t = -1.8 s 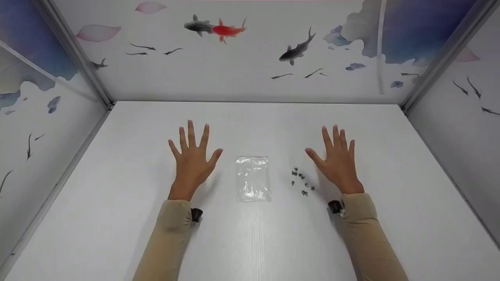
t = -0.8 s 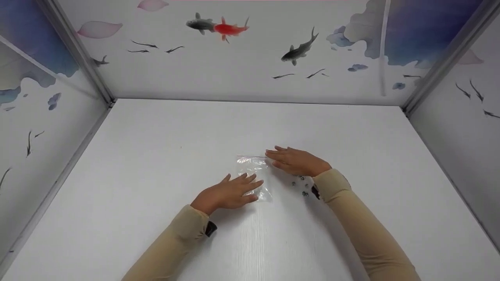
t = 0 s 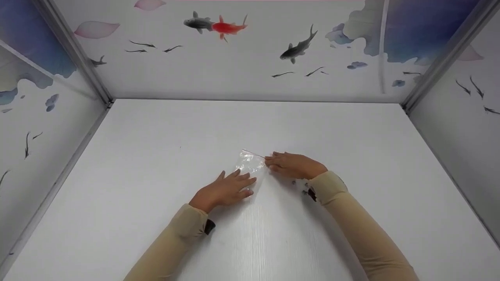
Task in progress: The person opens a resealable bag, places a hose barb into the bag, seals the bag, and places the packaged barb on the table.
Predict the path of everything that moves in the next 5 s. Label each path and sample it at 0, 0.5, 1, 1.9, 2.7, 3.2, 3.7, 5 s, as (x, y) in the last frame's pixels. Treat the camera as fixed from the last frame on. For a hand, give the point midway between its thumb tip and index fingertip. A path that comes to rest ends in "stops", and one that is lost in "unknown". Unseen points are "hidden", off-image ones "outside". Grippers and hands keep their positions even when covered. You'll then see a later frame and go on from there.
clear resealable plastic bag: (249, 169) (247, 165) (248, 165) (245, 166) (240, 165) stops
left hand: (258, 186) (250, 182) (241, 177) (241, 168) (264, 166) stops
right hand: (271, 166) (274, 171) (273, 179) (271, 174) (272, 159) (268, 162) (267, 164) (264, 164)

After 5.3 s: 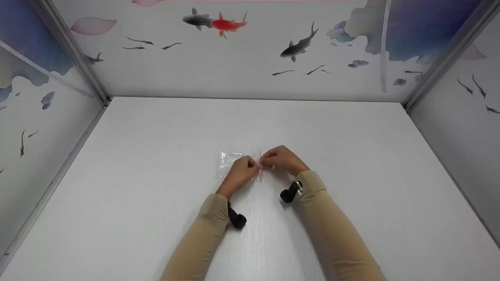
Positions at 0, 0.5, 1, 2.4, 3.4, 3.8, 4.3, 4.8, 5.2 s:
clear resealable plastic bag: (239, 165) (240, 164) (240, 163) (251, 165) (252, 167) stops
left hand: (261, 168) (260, 167) (258, 162) (249, 168) (248, 168) (255, 161) (266, 165) stops
right hand: (265, 163) (265, 163) (267, 161) (273, 164) (274, 165) (273, 165) (272, 165) (272, 167) (279, 163)

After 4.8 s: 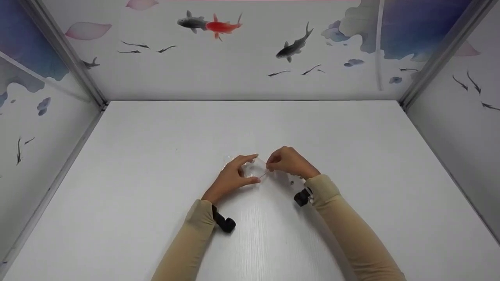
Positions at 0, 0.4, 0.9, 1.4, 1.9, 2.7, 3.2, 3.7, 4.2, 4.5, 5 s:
small metal hose barb: hidden hidden (294, 168) (294, 168) (294, 169) (291, 166) (285, 162) (274, 162) (264, 164) (255, 174) (255, 173)
right hand: (270, 168) (277, 163) (294, 164) (299, 169) (298, 170) (296, 167) (288, 163) (277, 163) (269, 165) (270, 165) (281, 168)

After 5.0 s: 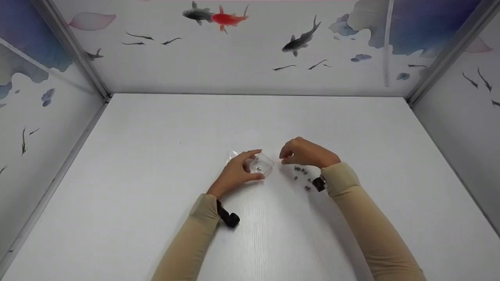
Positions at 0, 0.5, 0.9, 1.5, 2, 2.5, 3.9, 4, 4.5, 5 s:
small metal hose barb: (297, 169) (297, 169) (297, 170) (296, 169) (291, 164) (280, 158) (255, 164) stops
right hand: (285, 163) (296, 167) (299, 171) (298, 170) (296, 166) (284, 161) (277, 161) (280, 161) (296, 166) (304, 171)

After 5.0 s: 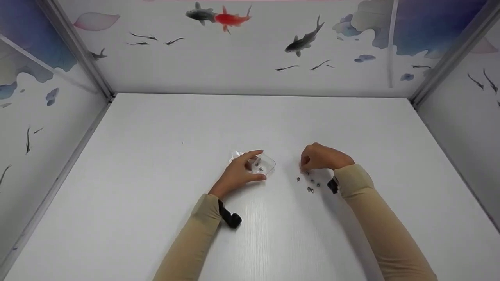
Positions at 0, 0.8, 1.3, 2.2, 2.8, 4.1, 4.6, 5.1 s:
small metal hose barb: (302, 169) (301, 168) (297, 162) (276, 157) (266, 167) (260, 166) stops
right hand: (306, 172) (307, 170) (301, 165) (280, 159) (272, 162) (306, 168) stops

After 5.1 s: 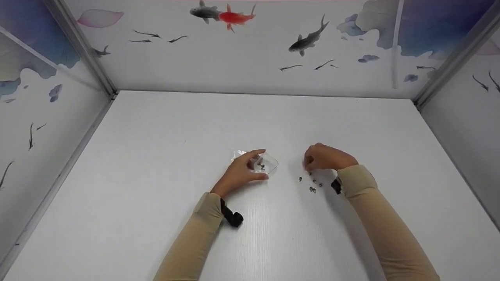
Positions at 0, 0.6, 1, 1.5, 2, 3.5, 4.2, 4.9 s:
small metal hose barb: (306, 169) (298, 163) (291, 159) (279, 160) (271, 162) (262, 163) stops
right hand: (310, 170) (303, 165) (294, 160) (283, 161) (276, 162) (308, 172) stops

